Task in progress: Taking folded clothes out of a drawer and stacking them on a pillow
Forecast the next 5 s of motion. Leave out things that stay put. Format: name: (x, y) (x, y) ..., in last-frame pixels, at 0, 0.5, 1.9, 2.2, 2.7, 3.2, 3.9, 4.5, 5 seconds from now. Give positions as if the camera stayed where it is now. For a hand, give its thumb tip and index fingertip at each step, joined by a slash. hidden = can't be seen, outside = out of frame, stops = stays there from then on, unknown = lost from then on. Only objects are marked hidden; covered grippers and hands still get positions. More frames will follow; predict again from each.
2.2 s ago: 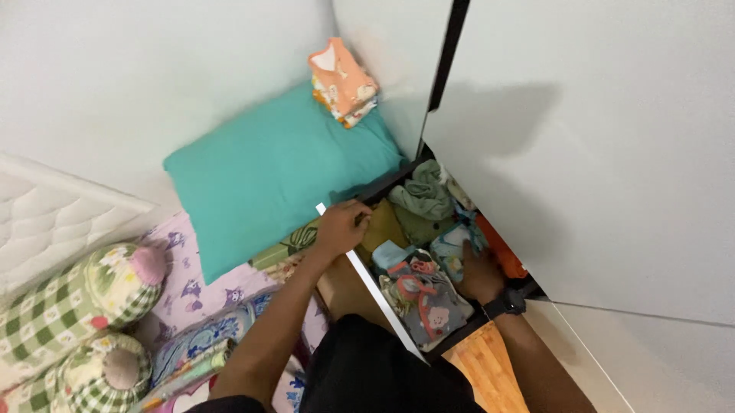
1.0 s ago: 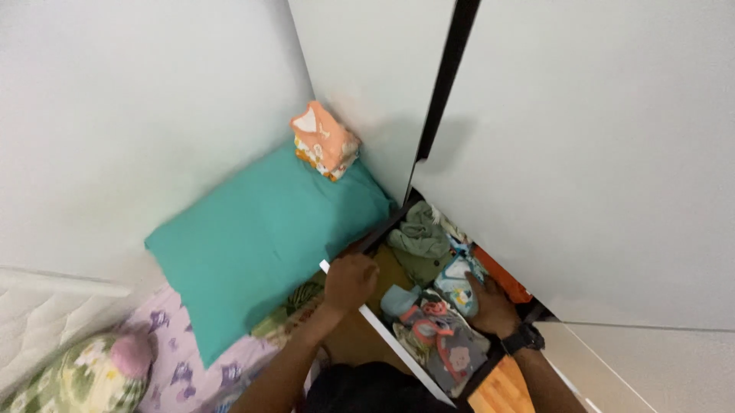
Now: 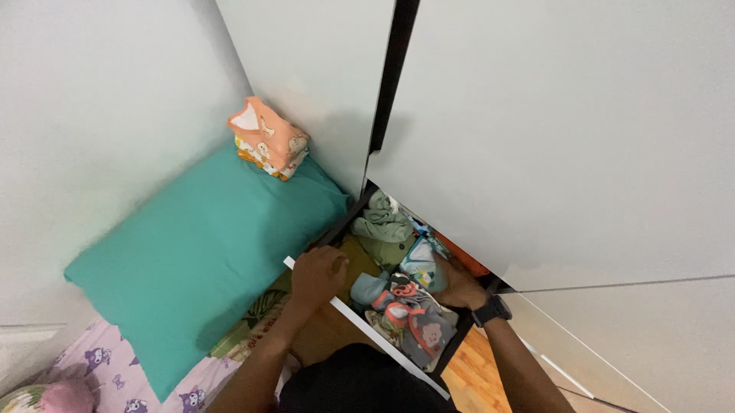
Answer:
light blue printed shirt with teal trim: (423, 262) (424, 260) (297, 181) (275, 146) (258, 140) (266, 138) stops
mint green printed shirt: hidden hidden (416, 279) (416, 279) (416, 279) (416, 279) (433, 269) (430, 269) (388, 243)
left hand: (346, 262)/(343, 258) (346, 261)/(342, 258) (293, 191)/(292, 182) (272, 155)/(267, 151) (272, 165)/(270, 156) (341, 211)/(341, 199) (390, 281)/(391, 272) (390, 279)/(392, 270) (382, 247)/(386, 240)
right hand: (427, 295)/(434, 251) (428, 292)/(443, 267) (329, 200)/(338, 182) (295, 165)/(310, 149) (276, 181)/(271, 147) (385, 238)/(377, 228) (437, 294)/(450, 271) (436, 293)/(448, 269) (394, 255)/(405, 222)

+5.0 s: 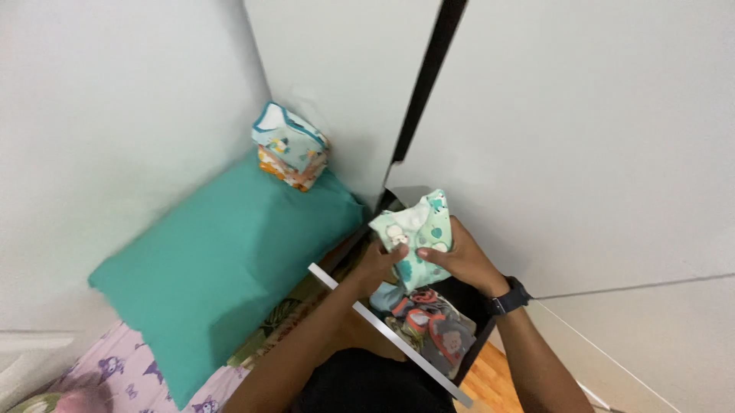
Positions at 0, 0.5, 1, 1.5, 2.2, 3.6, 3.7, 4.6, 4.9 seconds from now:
mint green printed shirt: (416, 239) (322, 210) (300, 219) (282, 226) (282, 143) (284, 132) stops
left hand: (404, 246)/(406, 240) (311, 223)/(335, 215) (293, 210)/(318, 204) (292, 214)/(295, 211) (294, 157)/(290, 153) (303, 272)/(313, 270) (301, 265)/(308, 272) (276, 226)/(284, 244) (308, 255)/(312, 273)
right hand: (418, 253)/(428, 222) (349, 214)/(357, 179) (335, 215)/(327, 204) (317, 224)/(331, 189) (318, 158)/(330, 139) (326, 210)/(348, 207) (320, 209)/(345, 212) (315, 199)/(338, 200) (307, 176)/(314, 177)

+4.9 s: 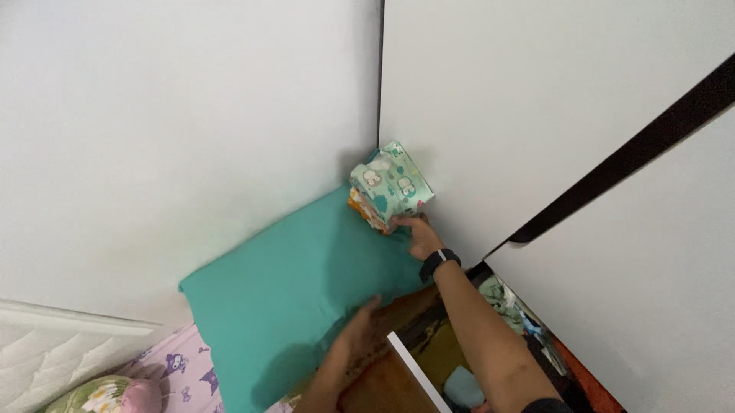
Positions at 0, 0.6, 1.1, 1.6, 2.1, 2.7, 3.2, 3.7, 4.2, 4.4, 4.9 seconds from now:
mint green printed shirt: (390, 182) (391, 188) (385, 168) (371, 153) (370, 145) (371, 142) (361, 139) (379, 150) stops
gray shirt with coral trim: (493, 398) (493, 398) (493, 398) (493, 398) (493, 398) (493, 398) (493, 398) (493, 398) (493, 398) (493, 398) (509, 395)
stack of folded orange clothes: (373, 215) (376, 221) (369, 204) (365, 194) (369, 191) (371, 190) (341, 169) (367, 184) stops
left hand: (376, 295)/(372, 310) (354, 318)/(343, 298) (380, 297)/(382, 263) (379, 297)/(382, 263) (340, 166)/(349, 183) (348, 157)/(349, 156) (346, 165)/(339, 168) (351, 251)/(349, 244) (472, 318)/(473, 300) (457, 344)/(461, 333) (486, 342)/(487, 326)
right hand: (393, 216)/(395, 213) (412, 186)/(404, 201) (408, 172)/(394, 180) (389, 165)/(394, 179) (387, 159)/(397, 172) (387, 160)/(388, 168) (356, 165)/(373, 138) (420, 273)/(421, 244) (513, 379)/(513, 364) (519, 371)/(519, 357) (506, 391)/(509, 359)

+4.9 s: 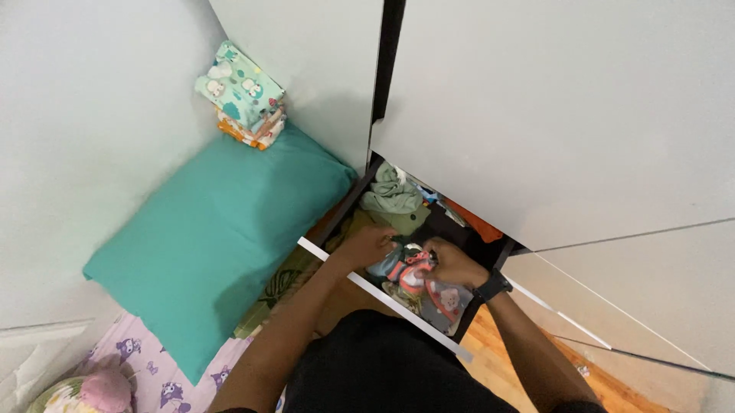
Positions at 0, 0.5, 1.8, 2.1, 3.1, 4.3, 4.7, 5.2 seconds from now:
gray shirt with coral trim: (430, 285) (429, 282) (378, 225) (346, 223) (291, 166) (283, 203) (252, 188) (226, 136)
left hand: (396, 247)/(396, 233) (393, 246)/(394, 236) (333, 217)/(366, 206) (312, 202)/(330, 202) (235, 181)/(265, 174) (264, 193)/(271, 191) (255, 193)/(247, 185) (247, 166)/(233, 163)
right hand: (419, 280)/(422, 254) (443, 286)/(451, 272) (391, 222)/(385, 212) (348, 205)/(341, 202) (302, 179)/(295, 164) (300, 189)/(299, 174) (279, 182)/(274, 168) (397, 226)/(393, 217)

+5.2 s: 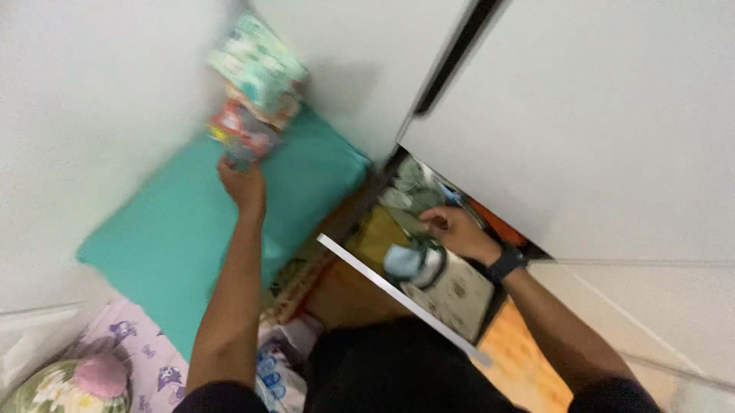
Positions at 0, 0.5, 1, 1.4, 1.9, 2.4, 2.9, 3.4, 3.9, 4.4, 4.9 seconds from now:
gray shirt with coral trim: (243, 130) (249, 152) (249, 152) (249, 152) (249, 152) (249, 152) (249, 152) (249, 152) (249, 152) (249, 152) hidden
cream shirt with dark green collar: (452, 291) (442, 298) (470, 274) (467, 238) (414, 247) (371, 222) (345, 218) (324, 229) (287, 249) (269, 192) (254, 155)
left hand: (264, 162)/(248, 158) (423, 267)/(423, 255) (415, 256)/(414, 247) (428, 243)/(424, 230) (388, 225)/(391, 214) (309, 225)/(367, 224) (315, 215)/(330, 208) (250, 218)/(302, 198) (271, 240)/(276, 231) (249, 196)/(258, 195) (259, 183)/(243, 166)
right hand: (424, 235)/(419, 225) (453, 305)/(455, 273) (483, 278)/(475, 268) (490, 259)/(479, 241) (436, 260)/(424, 216) (391, 235)/(374, 200) (364, 231)/(346, 194) (329, 200)/(322, 199) (301, 243)/(298, 205) (283, 181)/(274, 153) (300, 192)/(277, 170)

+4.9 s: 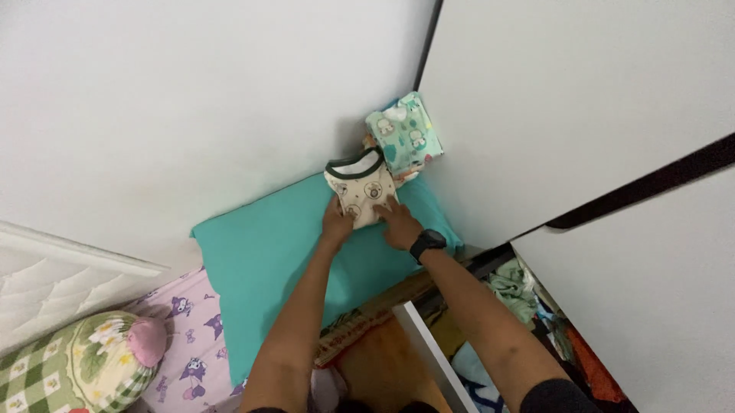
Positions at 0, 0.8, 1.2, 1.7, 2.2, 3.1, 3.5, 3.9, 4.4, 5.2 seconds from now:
small pale blue cloth: (470, 363) (470, 363) (470, 363) (470, 363) (470, 363) (476, 358) (489, 342) (511, 323) (511, 319) (511, 308)
left hand: (355, 213)/(347, 194) (349, 172)/(344, 174) (345, 180)/(338, 178) (354, 194)/(345, 189) (388, 225)/(383, 217) (438, 321)/(433, 306) (447, 330)/(449, 309) (494, 316)/(488, 296) (492, 313)/(484, 298) (475, 292)/(473, 284)
right hand: (387, 235)/(375, 209) (387, 196)/(389, 200) (384, 198)/(391, 198) (377, 197)/(384, 182) (443, 280)/(432, 268) (469, 376)/(467, 339) (488, 340)/(486, 332) (511, 309)/(499, 305) (498, 319)/(517, 289) (499, 306)/(512, 298)

